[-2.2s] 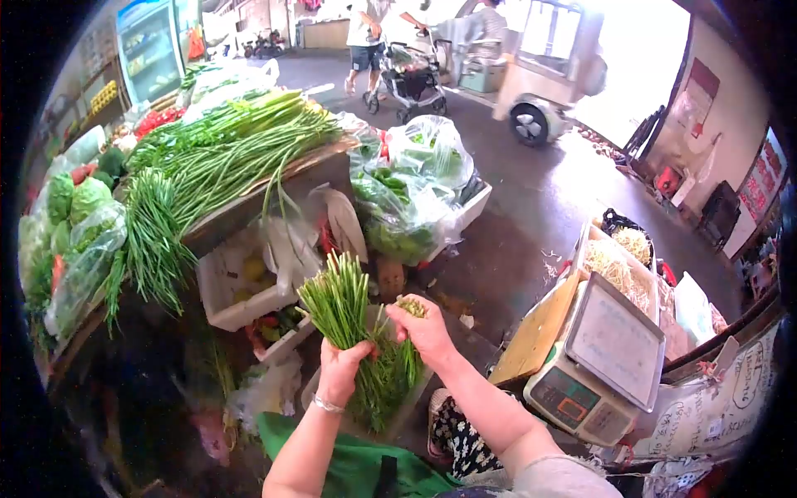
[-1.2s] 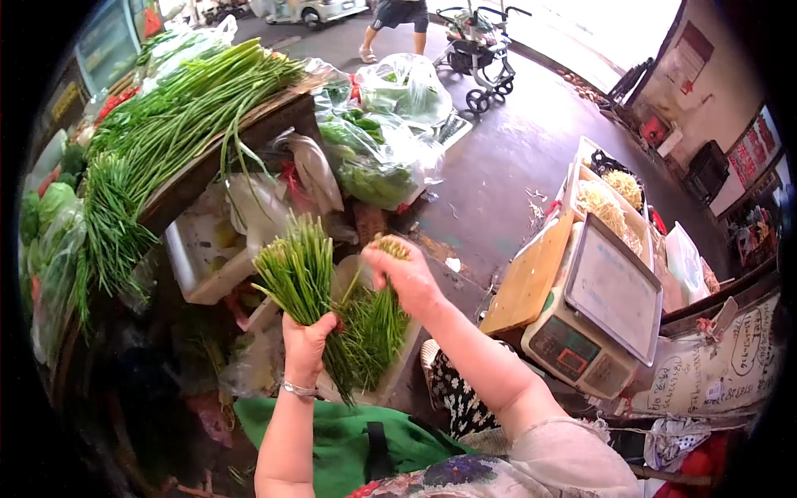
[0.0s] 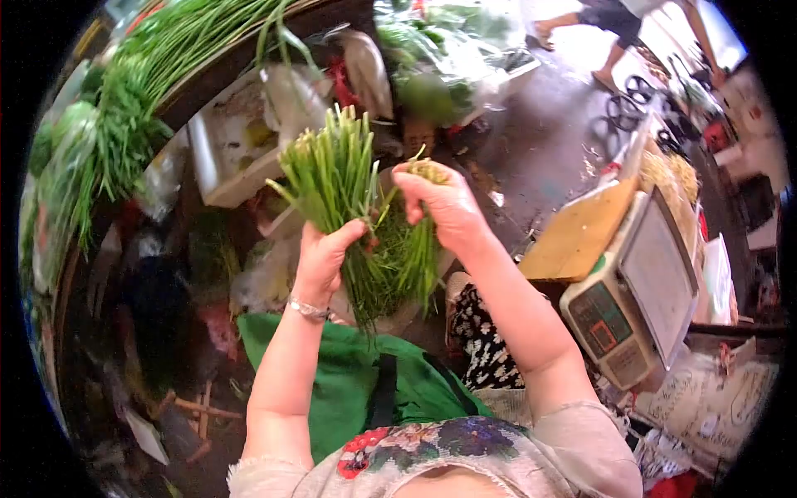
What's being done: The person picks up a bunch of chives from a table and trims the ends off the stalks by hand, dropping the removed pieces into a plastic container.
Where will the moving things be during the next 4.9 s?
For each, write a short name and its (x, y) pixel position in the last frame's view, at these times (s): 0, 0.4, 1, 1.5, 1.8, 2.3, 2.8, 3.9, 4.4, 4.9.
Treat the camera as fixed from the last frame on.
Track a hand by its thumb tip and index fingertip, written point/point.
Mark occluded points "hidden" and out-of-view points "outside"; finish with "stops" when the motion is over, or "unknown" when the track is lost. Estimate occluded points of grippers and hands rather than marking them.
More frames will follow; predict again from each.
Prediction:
large bunch of chives: (341, 209) (327, 206) (317, 193) (319, 199) (319, 202) (321, 209) (341, 218) (317, 219) (321, 222) (325, 220)
smaller bunch of chives: (421, 230) (415, 204) (459, 228) (451, 219) (446, 214) (438, 205) (426, 221) (433, 222) (405, 235) (430, 214)
left hand: (361, 220)/(354, 197) (349, 219)/(347, 204) (347, 228)/(346, 216) (370, 227)/(368, 218) (351, 217)/(349, 208) (345, 218)/(341, 200) (365, 235)/(359, 214) (340, 230)/(339, 211) (349, 233)/(343, 213) (349, 238)/(348, 219)
right hand: (399, 179)/(399, 174) (401, 200)/(407, 164) (363, 293)/(363, 288) (609, 319)/(605, 321) (646, 269)/(644, 266) (395, 164)/(397, 168) (397, 179)/(399, 179) (395, 184)/(397, 183) (381, 191)/(381, 192) (439, 146)/(435, 151)

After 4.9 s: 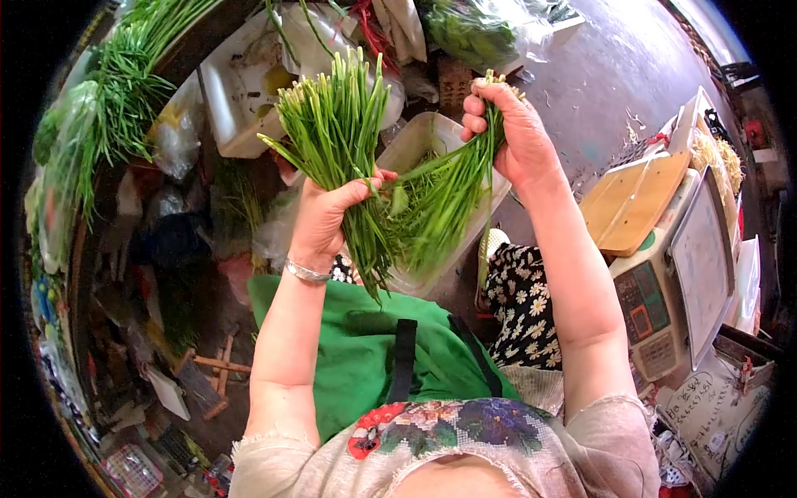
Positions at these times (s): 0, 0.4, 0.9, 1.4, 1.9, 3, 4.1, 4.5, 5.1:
large bunch of chives: (345, 166) (367, 170) (339, 164) (357, 168) (334, 161) (364, 170) stops
smaller bunch of chives: (471, 162) (449, 172) (483, 142) (476, 156) (486, 149) (451, 170) (471, 155) (467, 158) (463, 161)
left hand: (373, 186)/(373, 165) (389, 192)/(392, 177) (367, 182)/(369, 161) (384, 188)/(384, 169) (369, 176)/(365, 152) (389, 195)/(380, 160) (389, 185)/(382, 167) (393, 193)/(386, 167) (387, 191)/(390, 165)
right hand: (483, 84)/(478, 89) (431, 107)/(427, 108) (512, 68)/(510, 70) (468, 90)/(468, 92) (499, 76)/(497, 78) (431, 110)/(434, 112) (461, 90)/(461, 91) (456, 94)/(456, 96) (445, 101)/(444, 102)

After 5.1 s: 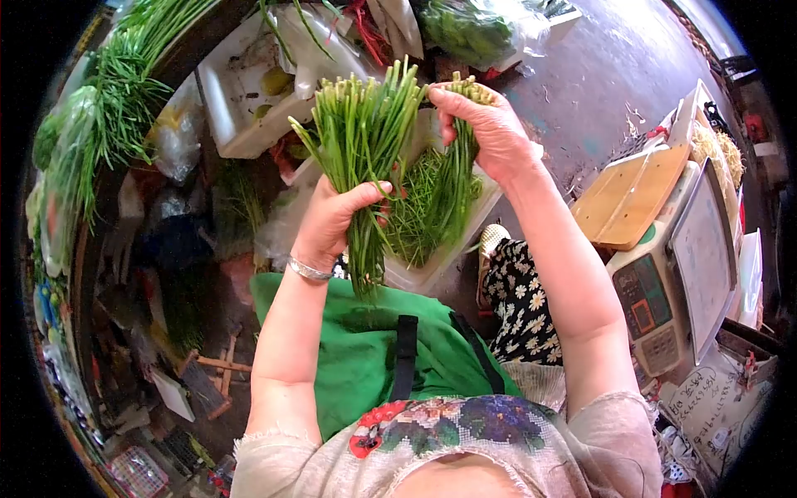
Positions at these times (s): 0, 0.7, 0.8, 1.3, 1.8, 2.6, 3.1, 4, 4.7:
large bunch of chives: (360, 168) (301, 154) (321, 153) (345, 164) (347, 162) (307, 156) (369, 170) (271, 161) (360, 164)
smaller bunch of chives: (458, 156) (492, 142) (469, 154) (424, 184) (454, 163) (492, 133) (447, 162) (496, 133) (457, 159)
left hand: (383, 187)/(386, 162) (332, 158)/(330, 146) (351, 163)/(348, 151) (374, 173)/(367, 154) (377, 179)/(376, 150) (337, 164)/(331, 146) (395, 185)/(394, 165) (305, 151)/(296, 145) (380, 177)/(386, 162)
right hand: (438, 96)/(438, 98) (490, 74)/(493, 77) (454, 89)/(460, 92) (401, 134)/(404, 132) (426, 111)/(429, 106) (514, 64)/(514, 66) (427, 109)/(429, 107) (519, 72)/(518, 71) (441, 96)/(436, 93)

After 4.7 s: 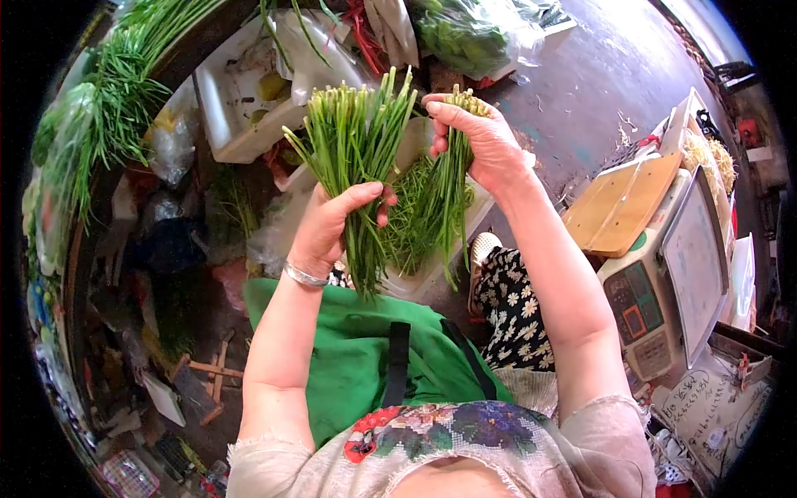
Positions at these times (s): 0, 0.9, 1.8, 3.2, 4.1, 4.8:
large bunch of chives: (355, 172) (339, 173) (341, 168) (320, 165) (348, 173) (348, 177)
smaller bunch of chives: (451, 168) (450, 171) (461, 160) (485, 152) (443, 180) (444, 174)
left hand: (375, 185)/(381, 170) (368, 181)/(364, 168) (371, 181)/(364, 166) (350, 172)/(350, 163) (372, 188)/(371, 173) (370, 203)/(376, 182)
right hand: (436, 106)/(431, 102) (434, 112)/(437, 115) (454, 97)/(460, 99) (458, 98)/(468, 98) (433, 110)/(437, 110) (436, 99)/(433, 103)

